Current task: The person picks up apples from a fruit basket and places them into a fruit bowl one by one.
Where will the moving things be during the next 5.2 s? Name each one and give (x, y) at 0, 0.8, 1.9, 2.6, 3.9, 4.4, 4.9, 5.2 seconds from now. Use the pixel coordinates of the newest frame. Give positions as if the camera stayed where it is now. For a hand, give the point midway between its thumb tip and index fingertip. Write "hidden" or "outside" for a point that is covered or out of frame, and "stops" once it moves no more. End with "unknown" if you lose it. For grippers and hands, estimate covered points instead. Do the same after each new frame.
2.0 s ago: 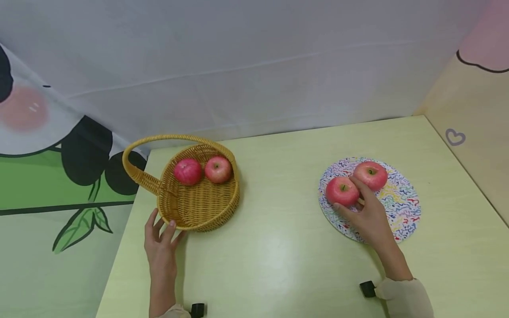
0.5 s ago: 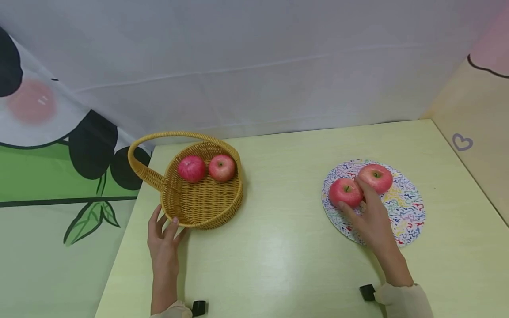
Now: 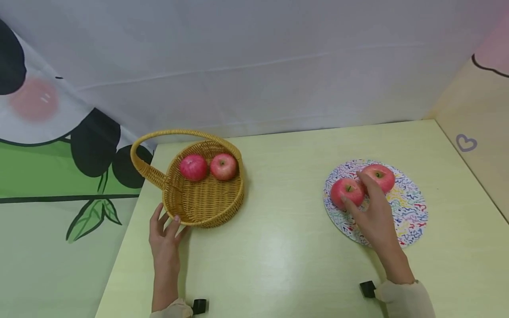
right hand: (341, 186) (319, 177) (267, 185) (227, 193) (185, 168) (188, 168) (179, 165) (176, 163)

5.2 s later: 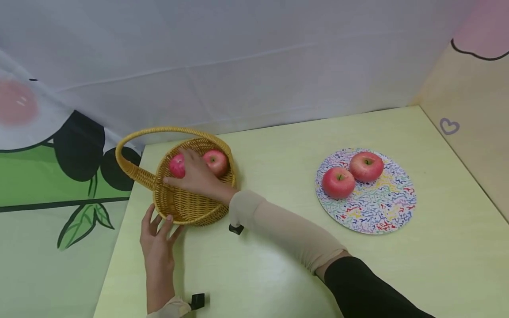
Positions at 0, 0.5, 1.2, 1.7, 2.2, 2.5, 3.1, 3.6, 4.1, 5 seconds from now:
dark pink apple: (181, 165) (180, 166) (179, 165) (177, 166) (175, 169) (176, 172) (179, 175) (187, 172) (192, 172) (211, 178)
right hand: (166, 162) (166, 159) (170, 164) (170, 166) (170, 167) (170, 170) (172, 173) (180, 171) (185, 171) (204, 179)

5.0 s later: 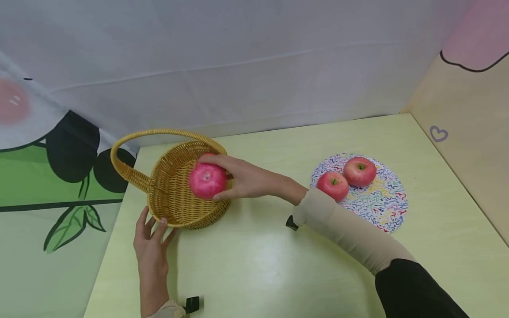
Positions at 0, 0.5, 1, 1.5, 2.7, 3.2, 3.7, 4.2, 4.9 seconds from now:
dark pink apple: (207, 180) (224, 181) (245, 180) (271, 178) (328, 180) (362, 180) (382, 185) (387, 192) (385, 193)
right hand: (199, 181) (216, 182) (237, 180) (263, 180) (320, 184) (355, 182) (377, 187) (381, 194) (379, 191)

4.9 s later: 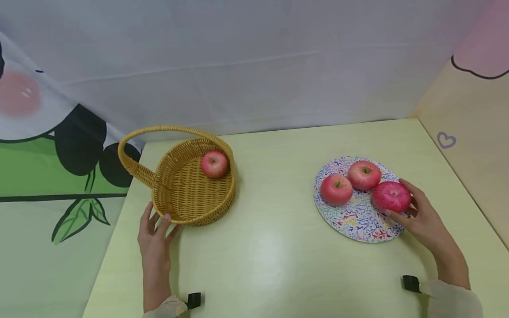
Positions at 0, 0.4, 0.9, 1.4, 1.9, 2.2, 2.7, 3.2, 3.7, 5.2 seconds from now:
right hand: (384, 196) (386, 193) (389, 186) (371, 187) (342, 191) (323, 191) (293, 187) (260, 190) (230, 187) (202, 166)

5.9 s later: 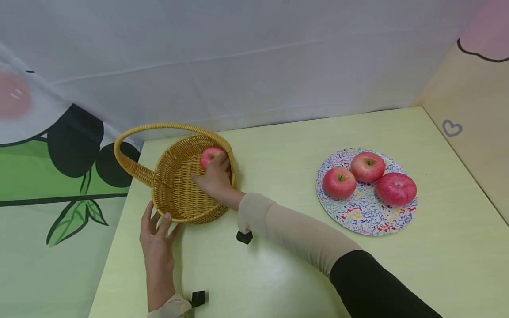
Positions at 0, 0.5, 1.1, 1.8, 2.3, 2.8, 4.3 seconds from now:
red apple with stem: (212, 159) (210, 158) (208, 158) (207, 158) (203, 159) (196, 164) (186, 185)
right hand: (201, 161) (204, 157) (202, 156) (201, 157) (196, 158) (189, 164) (178, 182)

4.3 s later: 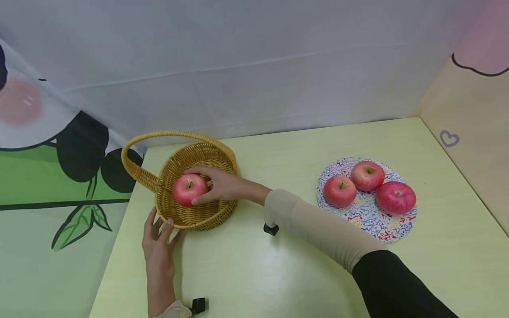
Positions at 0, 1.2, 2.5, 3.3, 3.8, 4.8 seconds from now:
red apple with stem: (190, 190) (203, 196) (237, 194) (272, 198) (300, 192) (342, 197)
right hand: (182, 187) (195, 195) (230, 193) (264, 197) (293, 191) (337, 198)

